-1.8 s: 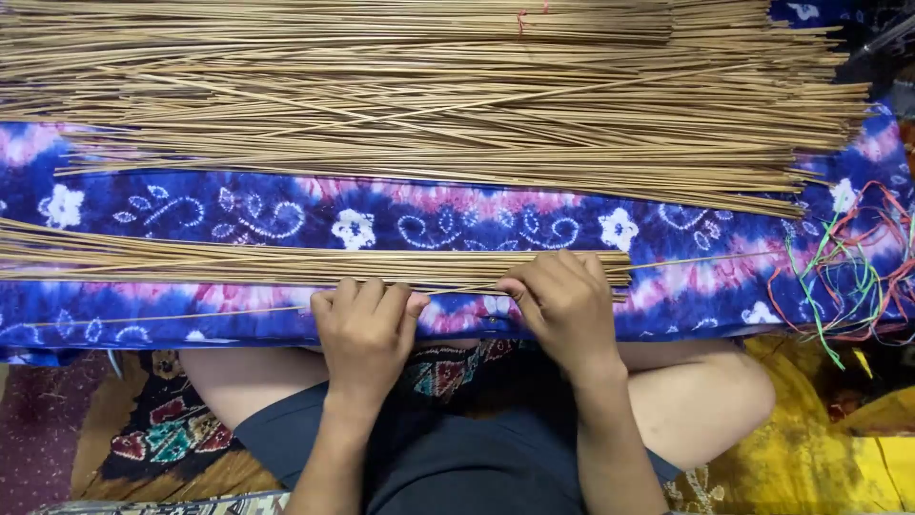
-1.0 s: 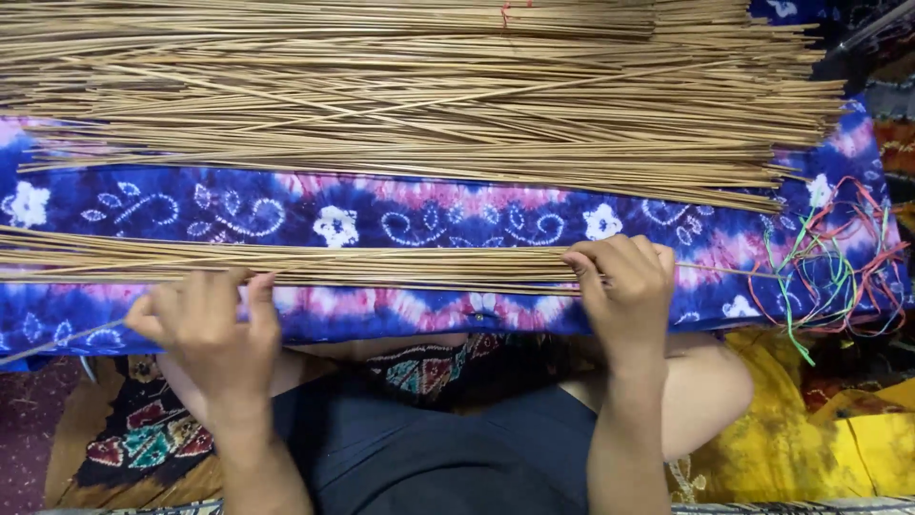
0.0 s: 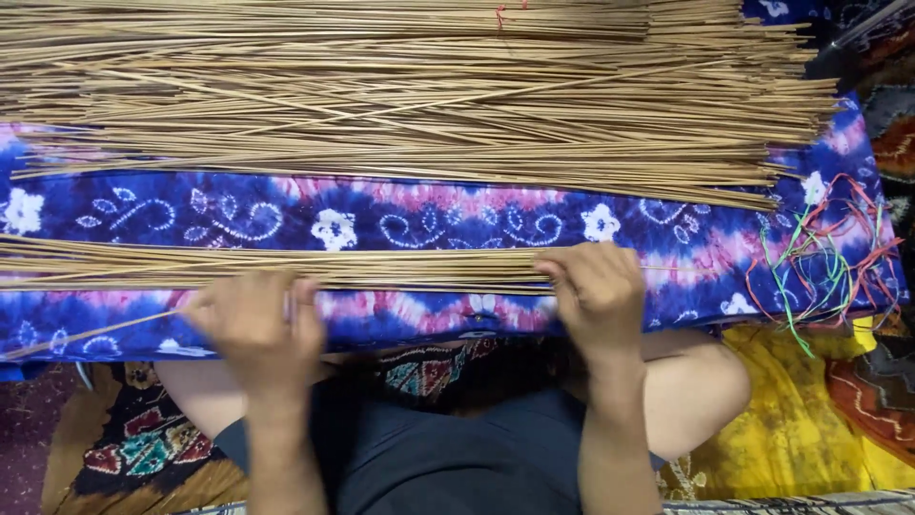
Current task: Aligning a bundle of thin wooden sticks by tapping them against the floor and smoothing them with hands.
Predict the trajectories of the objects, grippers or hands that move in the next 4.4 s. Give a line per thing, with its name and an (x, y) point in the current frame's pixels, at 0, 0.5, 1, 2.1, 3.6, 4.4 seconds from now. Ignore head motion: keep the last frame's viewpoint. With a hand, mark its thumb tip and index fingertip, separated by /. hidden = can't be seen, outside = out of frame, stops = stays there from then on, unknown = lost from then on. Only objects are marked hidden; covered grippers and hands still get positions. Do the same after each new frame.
single thin wooden stick: (379, 275) (387, 279) (393, 288) (359, 287) (412, 284) (357, 297)
left hand: (314, 269)/(297, 278) (321, 272)/(305, 287) (341, 293)/(330, 298) (363, 289)/(361, 282) (394, 290)/(383, 297) (421, 291)/(424, 286)
right hand: (543, 258)/(541, 266) (542, 268)/(538, 265) (522, 283)/(517, 278) (527, 283)/(512, 278) (467, 267)/(463, 270) (513, 283)/(495, 282)

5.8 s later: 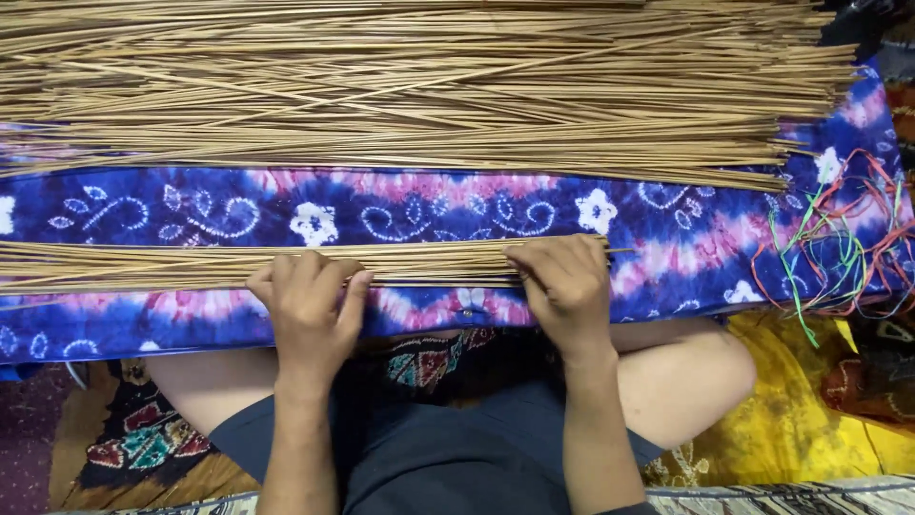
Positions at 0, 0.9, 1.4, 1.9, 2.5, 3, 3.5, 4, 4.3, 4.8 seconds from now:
left hand: (369, 268)/(362, 271) (374, 281)/(343, 243) (369, 276)/(337, 252) (370, 279)/(338, 253) (371, 280)/(339, 255) (371, 279)/(338, 253) (317, 265)/(317, 258) (282, 240)/(266, 271) (308, 241)/(292, 270) (309, 240)/(300, 272)
right hand: (511, 255)/(507, 254) (586, 277)/(565, 224) (562, 260)/(551, 235) (552, 272)/(549, 242) (553, 288)/(557, 260) (547, 289)/(553, 261) (549, 236)/(567, 253) (677, 254)/(595, 166) (689, 228)/(585, 181) (547, 283)/(546, 228)

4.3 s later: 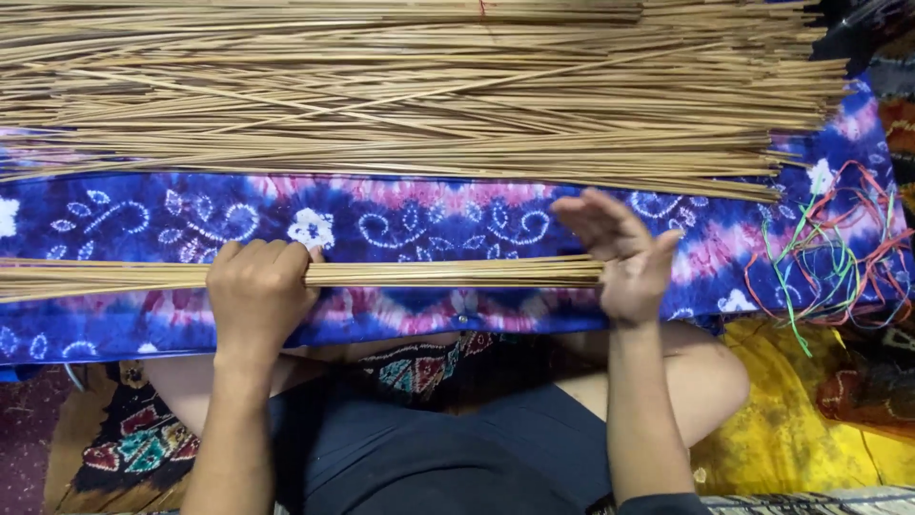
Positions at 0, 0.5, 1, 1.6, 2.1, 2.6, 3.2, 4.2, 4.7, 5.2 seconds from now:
left hand: (313, 245)/(297, 273) (315, 244)/(305, 275) (327, 282)/(316, 283) (331, 274)/(311, 289) (349, 261)/(341, 286) (401, 288)/(392, 269) (358, 262)/(342, 270) (367, 252)/(353, 280) (350, 241)/(337, 270) (388, 270)/(353, 243)
right hand: (685, 234)/(584, 188) (548, 286)/(546, 233) (535, 271)/(551, 267) (665, 250)/(571, 197) (638, 242)/(542, 219) (679, 230)/(659, 228) (699, 234)/(645, 181) (664, 253)/(573, 192) (526, 330)/(512, 301) (527, 288)/(520, 258)

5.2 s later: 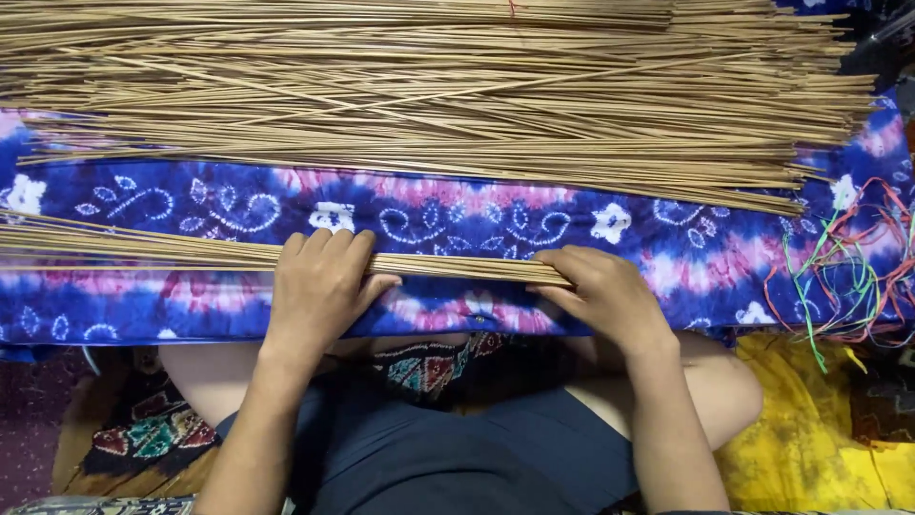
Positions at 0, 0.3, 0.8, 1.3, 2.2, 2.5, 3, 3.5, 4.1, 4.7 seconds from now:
single thin wooden stick: hidden hidden hidden hidden hidden (433, 178) (425, 201) (439, 217) (455, 249) (456, 249)
left hand: (402, 268)/(368, 239) (408, 269)/(362, 262) (411, 276)/(372, 250) (413, 278)/(386, 241) (402, 211)/(398, 177) (403, 211)/(399, 180) (392, 208)/(381, 197) (370, 214)/(360, 216) (440, 262)/(436, 264) (350, 218)/(369, 239)
right hand: (541, 293)/(535, 261) (527, 286)/(548, 257) (531, 279)/(555, 248) (531, 274)/(545, 245) (568, 213)/(560, 192) (572, 211)/(563, 189) (584, 209)/(569, 199) (579, 225)/(575, 205) (555, 270)/(551, 261) (571, 267)/(569, 259)

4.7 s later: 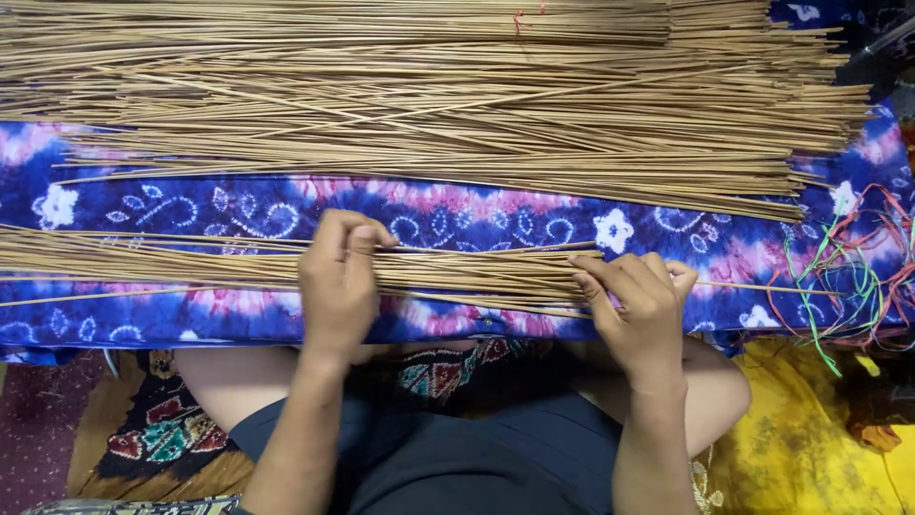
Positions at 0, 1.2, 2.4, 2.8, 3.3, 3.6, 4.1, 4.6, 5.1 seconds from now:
single thin wooden stick: (465, 253) (477, 253) (484, 265) (483, 263) (482, 256) (483, 255) (481, 257) (485, 259) (492, 268)
left hand: (365, 224)/(382, 244) (394, 260)/(394, 259) (399, 247)/(413, 276) (396, 254)/(411, 274) (391, 262)/(383, 239) (375, 257)/(387, 238) (364, 252)/(363, 244) (291, 244)/(290, 233) (279, 258)/(280, 208)
right hand: (575, 270)/(573, 263) (577, 275)/(575, 262) (551, 274)/(547, 276) (558, 270)/(553, 272) (573, 261)/(570, 266) (573, 262)/(569, 265) (586, 267)/(581, 269) (600, 276)/(601, 269) (621, 278)/(622, 274)

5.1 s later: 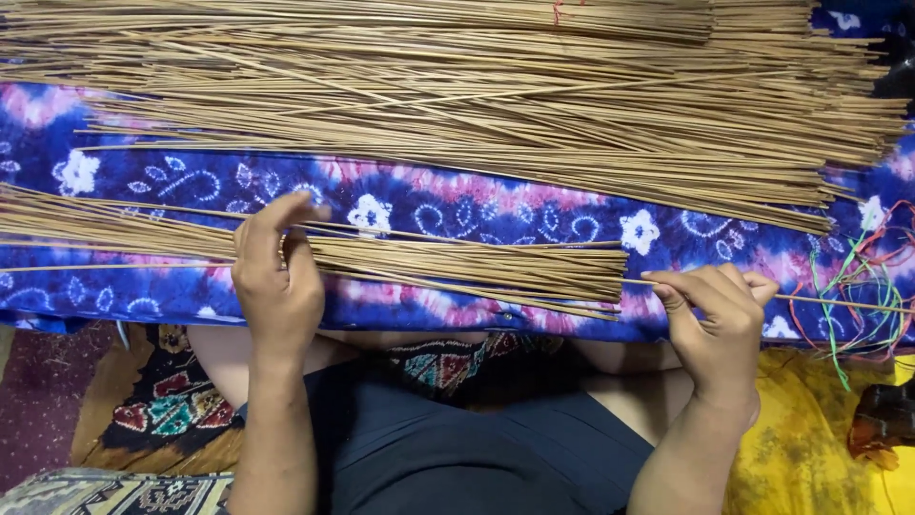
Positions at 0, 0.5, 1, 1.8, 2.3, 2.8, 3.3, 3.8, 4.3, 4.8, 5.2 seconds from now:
single thin wooden stick: (515, 266) (512, 276) (438, 277) (386, 286) (438, 287) (477, 291) (409, 286) (369, 288) (416, 282) (398, 286) (353, 291)
left hand: (299, 243)/(305, 192) (456, 284)/(458, 246) (415, 269)/(416, 265) (474, 289)/(475, 288) (445, 287)/(435, 285) (407, 287)/(395, 287) (420, 283)/(419, 279) (416, 288)/(410, 283) (415, 281)/(406, 278) (411, 294)/(407, 292) (426, 286)/(418, 282)
right hand: (645, 283)/(645, 280) (584, 280)/(583, 282) (545, 270)/(546, 271) (526, 297)/(522, 295) (526, 295)/(521, 293) (521, 293)/(522, 294) (527, 289)/(527, 290) (544, 289)/(541, 286) (534, 290)/(530, 290) (506, 317)/(494, 305) (542, 287)/(528, 281)

